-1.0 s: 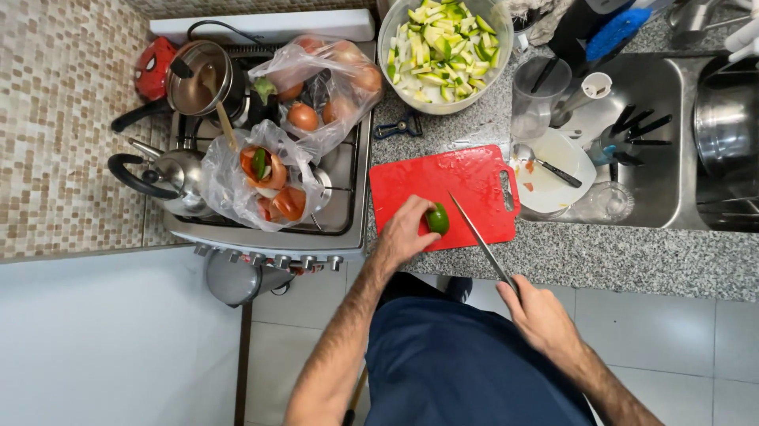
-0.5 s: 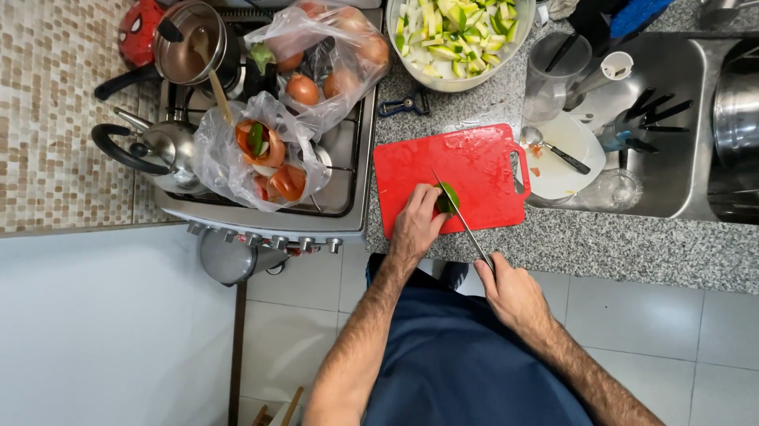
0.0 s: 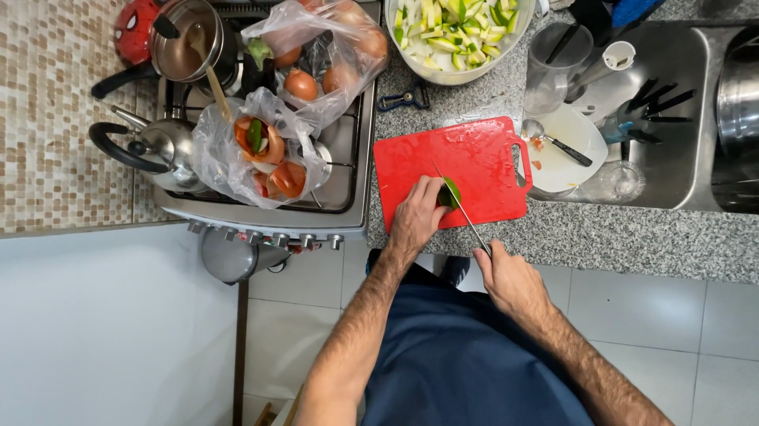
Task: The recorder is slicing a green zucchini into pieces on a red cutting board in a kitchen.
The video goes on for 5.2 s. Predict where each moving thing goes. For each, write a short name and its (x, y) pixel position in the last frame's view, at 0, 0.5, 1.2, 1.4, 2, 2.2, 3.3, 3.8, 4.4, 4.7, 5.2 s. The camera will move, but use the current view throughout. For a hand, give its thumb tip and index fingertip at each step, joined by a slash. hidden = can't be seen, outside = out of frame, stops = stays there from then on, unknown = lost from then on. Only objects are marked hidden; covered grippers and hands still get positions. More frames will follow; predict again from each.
black-handled kitchen knife: (466, 218) (453, 203) (474, 212) (470, 211) (468, 209) (462, 201) (483, 234) (466, 203) (460, 220) (456, 216) (447, 199)
right hand: (480, 253)/(488, 260) (467, 240)/(481, 245) (492, 256)/(501, 263) (487, 254)/(498, 263) (481, 247)/(497, 257) (473, 235)/(488, 245) (500, 274)/(512, 285) (478, 239)/(491, 248) (472, 259)/(484, 264) (469, 256)/(482, 263) (458, 235)/(472, 241)

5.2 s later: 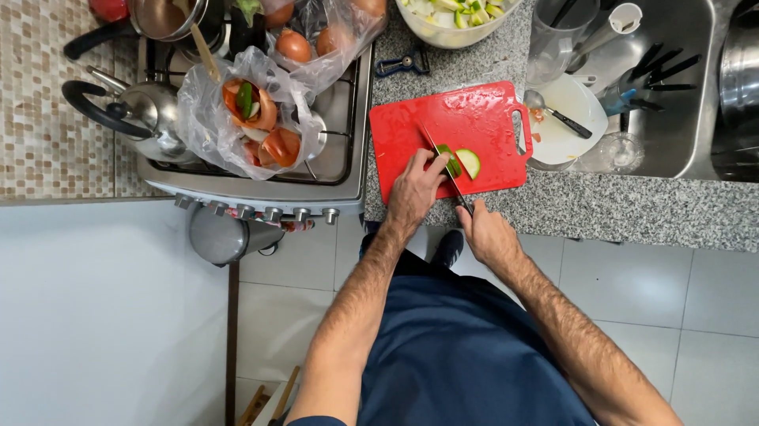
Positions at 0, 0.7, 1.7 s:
black-handled kitchen knife: (448, 174) (493, 246) (484, 216)
green zucchini piece: (444, 163) (442, 163) (407, 173)
left hand: (442, 176)/(446, 156) (445, 179)/(443, 157) (415, 192)/(416, 151)
right hand: (460, 210)/(473, 217) (514, 291)/(529, 303) (505, 264)/(514, 280)

